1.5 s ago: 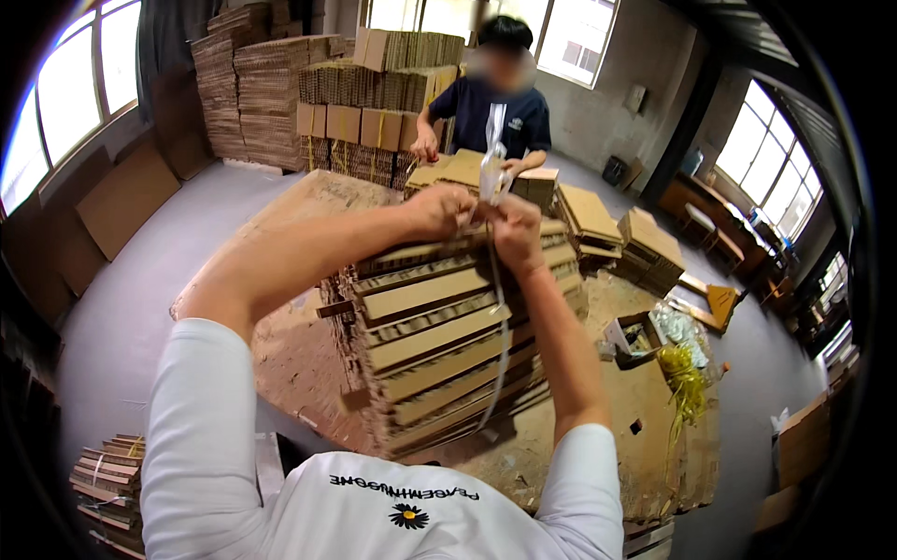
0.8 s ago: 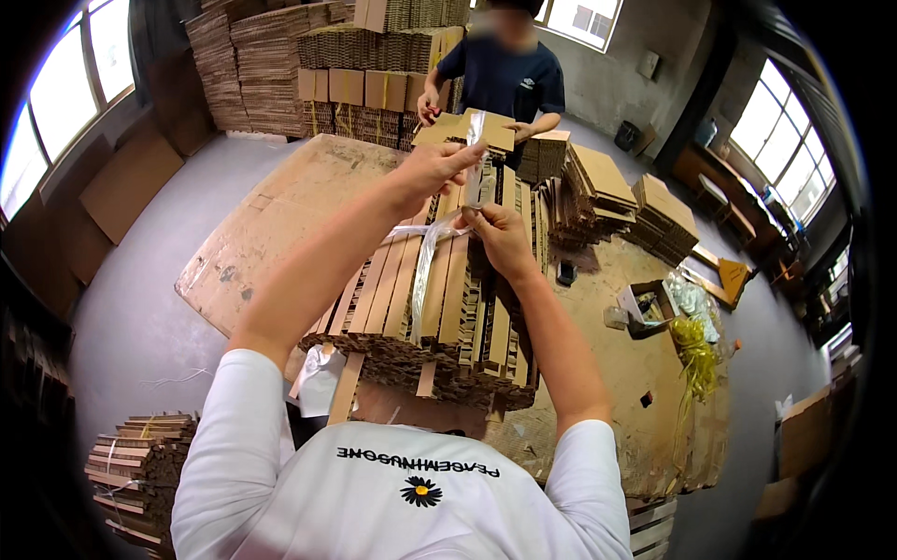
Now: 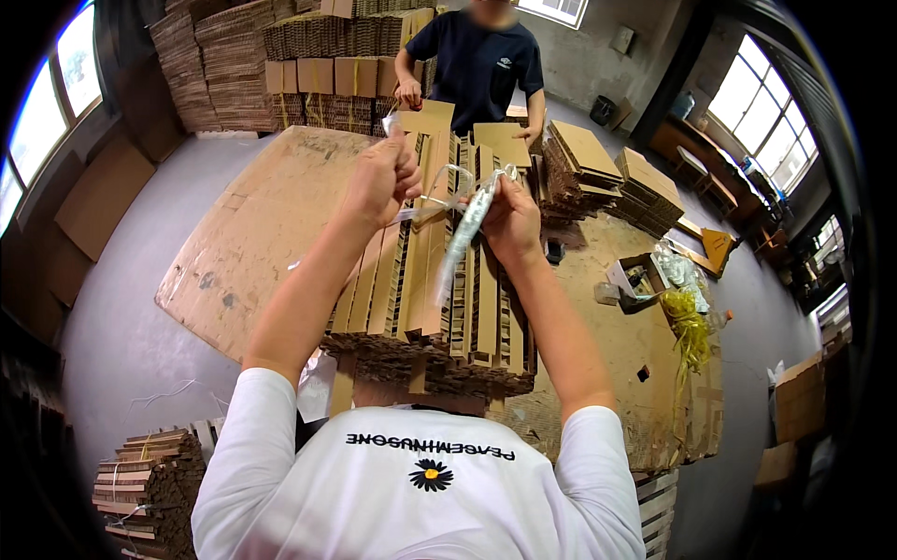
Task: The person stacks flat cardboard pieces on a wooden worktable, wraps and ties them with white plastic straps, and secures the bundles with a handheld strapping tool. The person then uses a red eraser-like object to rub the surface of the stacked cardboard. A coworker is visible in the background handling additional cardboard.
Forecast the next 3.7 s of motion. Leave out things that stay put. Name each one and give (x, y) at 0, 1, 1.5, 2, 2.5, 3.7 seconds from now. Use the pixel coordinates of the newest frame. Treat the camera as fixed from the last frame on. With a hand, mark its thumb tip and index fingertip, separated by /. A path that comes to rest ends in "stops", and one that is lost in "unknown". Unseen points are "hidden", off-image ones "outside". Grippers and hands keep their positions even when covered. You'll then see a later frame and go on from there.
white plastic strap: (448, 203) (464, 210) (464, 227) (455, 222) (429, 224) (447, 181)
left hand: (398, 128)/(394, 162) (444, 205)/(445, 211) (423, 178)/(424, 205) (411, 173)/(415, 197) (416, 172)/(424, 191) (405, 144)/(423, 133)
right hand: (506, 175)/(495, 188) (540, 186)/(533, 199) (577, 208)/(568, 223) (494, 253)/(501, 253) (455, 204)/(461, 208) (435, 174)/(444, 188)

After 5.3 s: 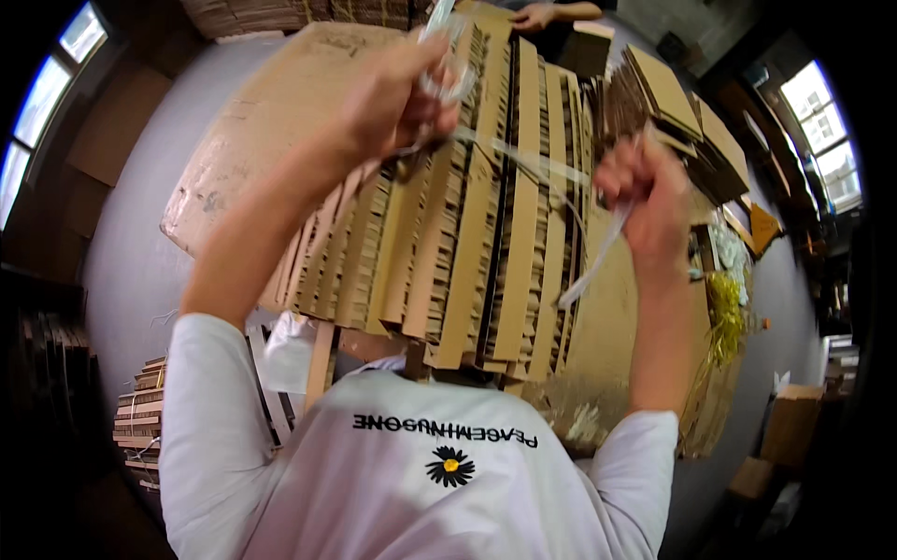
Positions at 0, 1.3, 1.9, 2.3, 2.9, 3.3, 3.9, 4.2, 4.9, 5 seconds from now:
bundle of honeycomb cardboard strips: (442, 224) (454, 241) (437, 253) (447, 208) (454, 188) (454, 188) (447, 228) (450, 265) (497, 211) (505, 214)
white plastic strap: (505, 151) (556, 77) (562, 73) (505, 71) (493, 129) (499, 60) (477, 158) (489, 176) (537, 145) (546, 150)
left hand: (452, 33)/(442, 74) (541, 110)/(547, 123) (541, 93)/(542, 105) (504, 71)/(501, 95) (466, 64)/(482, 90) (471, 45)/(485, 85) (455, 69)/(458, 109) (450, 62)/(445, 117) (462, 76)/(447, 130) (467, 83)/(452, 130)
right hand: (652, 120)/(656, 157) (379, 414)/(371, 398) (313, 369)/(313, 345) (321, 402)/(331, 403) (562, 196)/(577, 218) (571, 68)/(542, 88) (598, 116)/(570, 141) (601, 128)/(572, 156) (649, 164)/(626, 179) (656, 172)/(634, 186)

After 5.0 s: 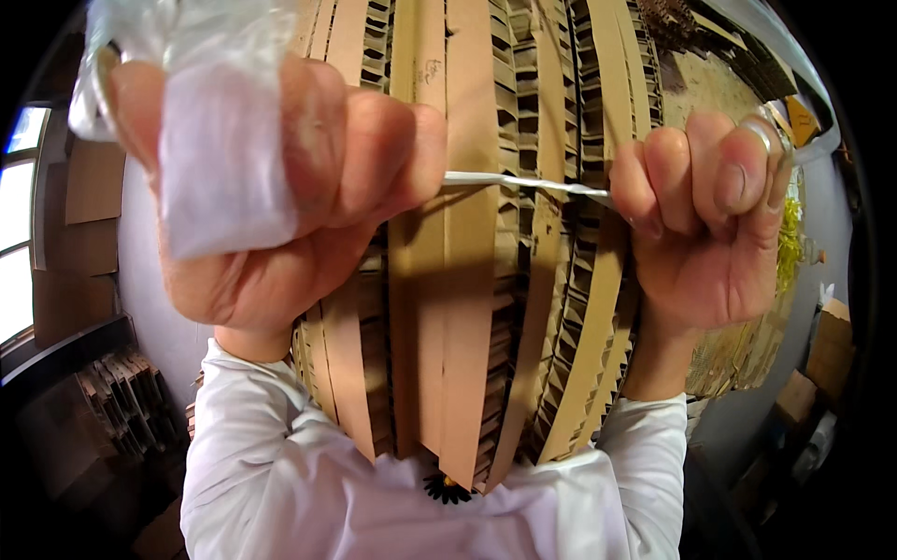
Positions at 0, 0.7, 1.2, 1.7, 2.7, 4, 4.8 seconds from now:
bundle of honeycomb cardboard strips: (469, 259) (382, 248) (480, 209) (464, 167) stops
white plastic strap: (519, 182) (497, 98) (526, 162) (504, 64) (474, 46) (575, 19) (547, 94)
left hand: (138, 140)/(239, 213) (381, 40)/(438, 119) (357, 104)/(407, 143) (498, 89)/(482, 124) (369, 3)/(409, 11) outside/(538, 15) (363, 161)/(388, 115)

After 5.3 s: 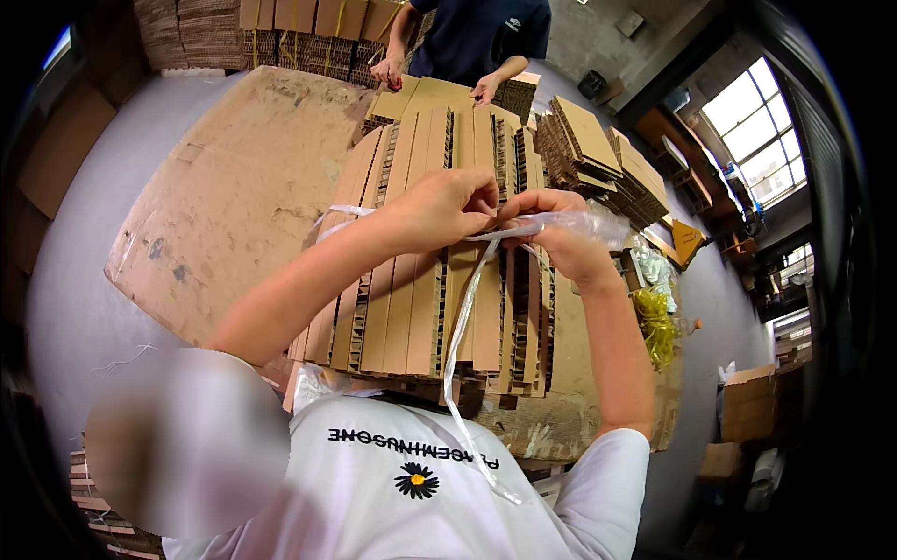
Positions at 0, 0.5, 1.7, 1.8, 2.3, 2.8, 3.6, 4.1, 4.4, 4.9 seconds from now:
bundle of honeycomb cardboard strips: (428, 266) (428, 266) (428, 266) (428, 266) (428, 266) (411, 258) (425, 296) (402, 331) (384, 350) (432, 311)
white plastic strap: (498, 231) (503, 217) (469, 229) (467, 231) (451, 198) (448, 217) (464, 251) (336, 280) (435, 248) (490, 188)
left hand: (483, 218)/(486, 209) (483, 212)/(508, 192) (453, 198)/(448, 210) (446, 199)/(444, 209) (273, 230)/(279, 243) (290, 261)/(325, 279) (290, 309)/(319, 313) (270, 390)/(299, 385) (250, 424)/(283, 409) (270, 507)/(283, 481)
right hand: (510, 228)/(502, 217) (511, 204)/(516, 197) (514, 243)/(530, 249) (519, 242)/(532, 241) (570, 316)/(552, 310) (515, 321)/(495, 322) (520, 340)/(495, 343) (519, 327)/(490, 333) (522, 323)/(493, 328) (563, 354)/(549, 362)

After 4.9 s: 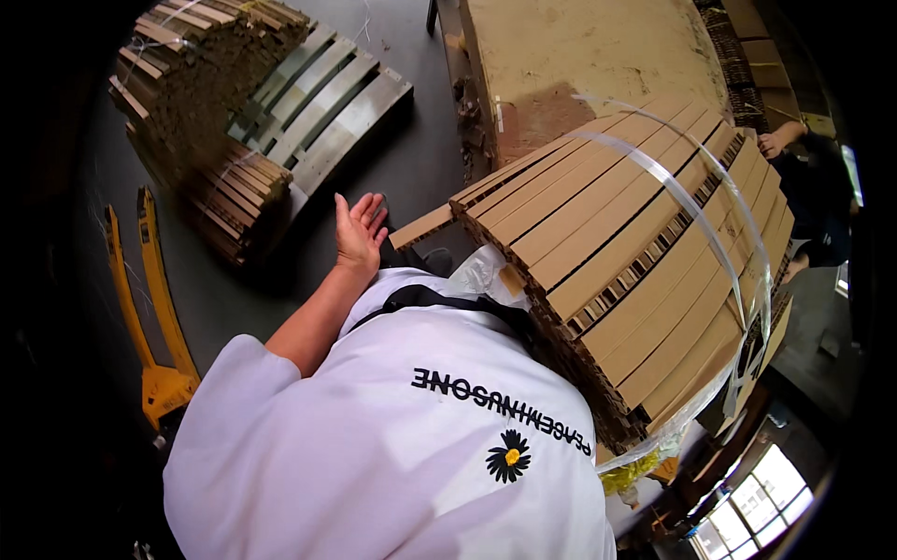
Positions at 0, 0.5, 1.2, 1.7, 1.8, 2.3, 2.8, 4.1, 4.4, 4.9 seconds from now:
bundle of honeycomb cardboard strips: (624, 266) (621, 245) (581, 216) (593, 144) (539, 108) (407, 105) (360, 98) (370, 114) (371, 111) (361, 121)
white plastic strap: (729, 273) (723, 273) (672, 238) (727, 133) (678, 75) (438, 72) (379, 87) (390, 91) (383, 87) (368, 107)
bundle of brown cardboard strips: (235, 199) (235, 199) (235, 199) (235, 199) (235, 199) (235, 199) (235, 199) (246, 184) (250, 188) (274, 207)
left hand: (338, 195)/(372, 195) (406, 154)/(446, 158) (503, 103)/(518, 136) (411, 126)/(446, 123) (362, 134)/(391, 115) (325, 184)/(332, 182) (342, 224)/(346, 232) (267, 192)/(264, 189) (271, 192)/(264, 198) (287, 206)/(282, 211)
right hand: (620, 400)/(599, 391) (599, 382)/(579, 373) (586, 323)/(567, 315) (614, 296)/(596, 299) (610, 257)/(594, 263) (532, 74)/(523, 82) (423, 106)/(421, 100) (377, 109)/(383, 101) (372, 111)/(383, 102) (352, 126)/(356, 122)

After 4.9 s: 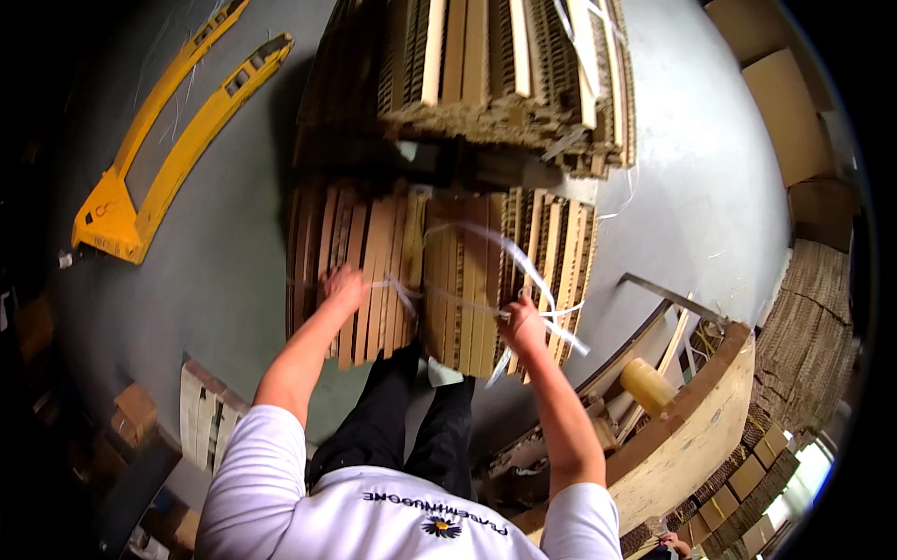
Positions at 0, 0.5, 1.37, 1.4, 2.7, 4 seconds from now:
bundle of honeycomb cardboard strips: (505, 70) (505, 70) (531, 49) (535, 49) (700, 490) outside
left hand: (366, 287)/(358, 282) (494, 53)/(494, 49) outside outside unknown
right hand: (501, 314)/(507, 313) (509, 331)/(565, 300) (498, 326)/(556, 296) (498, 326)/(557, 296) (566, 556)/(588, 524) outside

